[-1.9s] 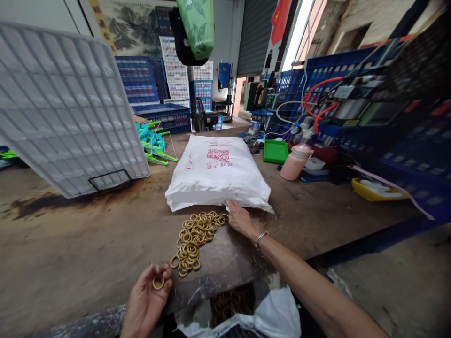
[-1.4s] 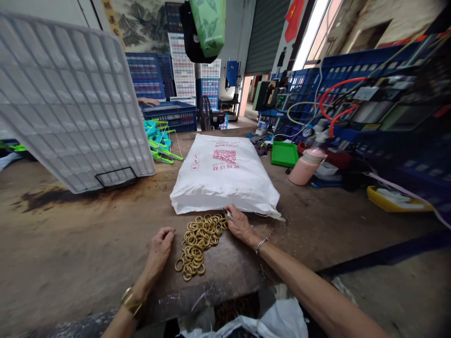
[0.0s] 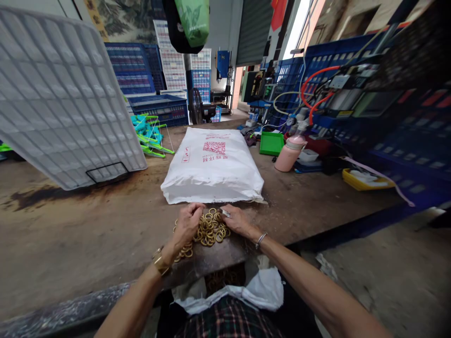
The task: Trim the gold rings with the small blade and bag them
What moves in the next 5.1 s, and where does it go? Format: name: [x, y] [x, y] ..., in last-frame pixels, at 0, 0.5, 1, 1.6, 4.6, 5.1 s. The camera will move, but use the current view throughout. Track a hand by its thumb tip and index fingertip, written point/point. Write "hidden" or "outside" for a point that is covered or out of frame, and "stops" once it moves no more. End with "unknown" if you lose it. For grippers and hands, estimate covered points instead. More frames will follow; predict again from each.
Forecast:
small trimming blade: [225, 213] [230, 209] [235, 215] [225, 239] hidden hidden
gold ring: hidden hidden [222, 221] [213, 243] hidden hidden
left hand: [203, 209]/[207, 211] [225, 268]/[224, 271] [214, 237]/[211, 233] [213, 247]/[216, 250] unknown
right hand: [222, 214]/[219, 217] [225, 213]/[223, 215] [223, 220]/[223, 220] [215, 239]/[214, 242] unknown

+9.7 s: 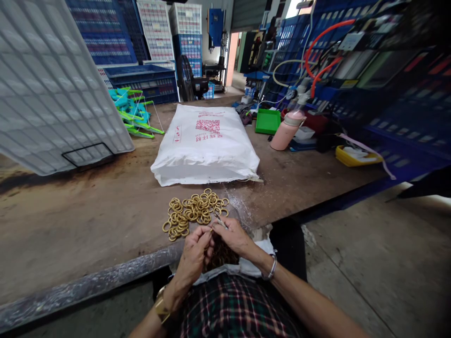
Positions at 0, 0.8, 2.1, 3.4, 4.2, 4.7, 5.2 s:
small trimming blade: [222, 223] [218, 233] [222, 210] [220, 221] [215, 231] [217, 225] [227, 207]
gold ring: [211, 229] [210, 231] [206, 244] hidden hidden hidden hidden
gold ring: hidden hidden [217, 211] [210, 227] [208, 230] stops
left hand: [212, 231]/[213, 235] [209, 228]/[209, 237] [206, 232]/[207, 238] [211, 228]/[212, 235] [207, 228]/[208, 236] [209, 234]/[209, 244] [207, 232]/[210, 237]
right hand: [214, 225]/[215, 233] [218, 236]/[216, 240] [221, 212]/[220, 209] [211, 221]/[215, 233] [219, 237]/[213, 238] [222, 231]/[216, 229] [225, 210]/[227, 205]

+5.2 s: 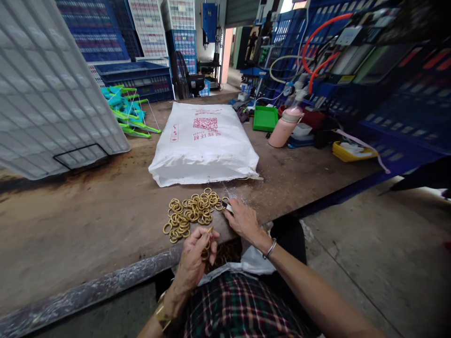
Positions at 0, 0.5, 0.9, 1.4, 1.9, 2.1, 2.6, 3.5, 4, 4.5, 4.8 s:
small trimming blade: [228, 207] [228, 211] [229, 221] [225, 223] [223, 223] [224, 221] [217, 232] [230, 198] stops
gold ring: [226, 213] [225, 215] [218, 225] [212, 227] [212, 227] [213, 227] [210, 231] hidden hidden hidden hidden
left hand: [209, 233]/[212, 238] [211, 231]/[210, 240] [210, 227]/[213, 229] [214, 231]/[213, 235] [214, 229]/[212, 236] [214, 229]/[212, 237] [211, 229]/[210, 238] [210, 255]/[210, 257] [210, 254]/[207, 251] [212, 255]/[211, 253] [219, 256]/[223, 262]
right hand: [226, 209]/[227, 204] [229, 214]/[227, 210] [219, 219]/[217, 223] [214, 221]/[219, 231] [214, 222]/[217, 231] [215, 220]/[217, 230] [221, 236]/[217, 238] [231, 201]/[227, 198] [230, 201]/[228, 200] [226, 204]/[221, 197] [226, 202]/[224, 198]

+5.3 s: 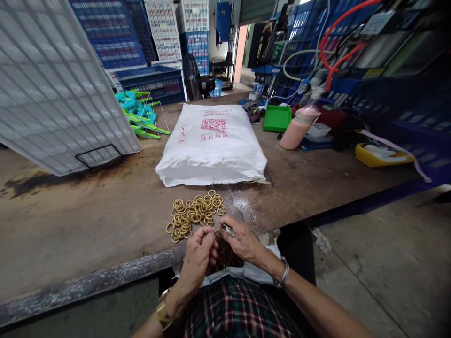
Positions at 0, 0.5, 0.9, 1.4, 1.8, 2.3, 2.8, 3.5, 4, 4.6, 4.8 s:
small trimming blade: [228, 228] [225, 231] [224, 234] [220, 241] [229, 210] [225, 202] [228, 223] [226, 224] [223, 232] stops
gold ring: [218, 231] [215, 236] [214, 237] [212, 242] [213, 246] [207, 254] hidden hidden hidden hidden hidden
gold ring: hidden hidden hidden hidden hidden [220, 210] [219, 225] [216, 227] [214, 230] stops
left hand: [216, 230]/[215, 231] [217, 235]/[218, 243] [214, 238]/[214, 244] [213, 241]/[213, 250] [213, 246]/[216, 254] [208, 238]/[208, 249] [217, 224]/[216, 225] [216, 228]/[218, 234] [215, 228]/[215, 236] stops
right hand: [221, 230]/[219, 230] [218, 231]/[218, 237] [223, 235]/[218, 239] [226, 246]/[219, 243] [230, 215]/[227, 214] [226, 206]/[225, 206] [227, 223]/[222, 223] [217, 224]/[218, 230] [226, 236]/[221, 238] stops

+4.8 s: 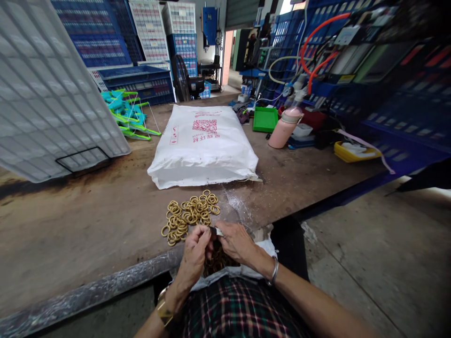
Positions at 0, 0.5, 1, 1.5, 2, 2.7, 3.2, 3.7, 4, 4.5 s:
small trimming blade: [218, 231] [216, 230] [216, 234] [215, 235] [214, 212] [224, 223] [226, 221] [223, 230] [221, 232] [220, 208]
gold ring: [211, 230] [211, 232] [210, 233] [208, 236] [203, 259] hidden hidden hidden hidden hidden
gold ring: hidden hidden hidden hidden hidden [211, 227] [216, 228] [217, 229] [216, 230] [211, 263]
left hand: [210, 229]/[211, 238] [212, 230]/[212, 241] [212, 233]/[210, 244] [209, 236]/[208, 247] [208, 238]/[208, 243] [209, 226]/[210, 229] [219, 228]/[219, 237] [218, 228]/[217, 236] [218, 228]/[217, 239] [216, 235]/[221, 249]
right hand: [223, 235]/[217, 236] [222, 235]/[217, 237] [222, 238]/[217, 239] [221, 239]/[216, 236] [216, 216]/[213, 209] [214, 227]/[216, 233] [219, 224]/[222, 229] [227, 236]/[221, 236] [227, 238]/[220, 237] [220, 211]/[219, 205]

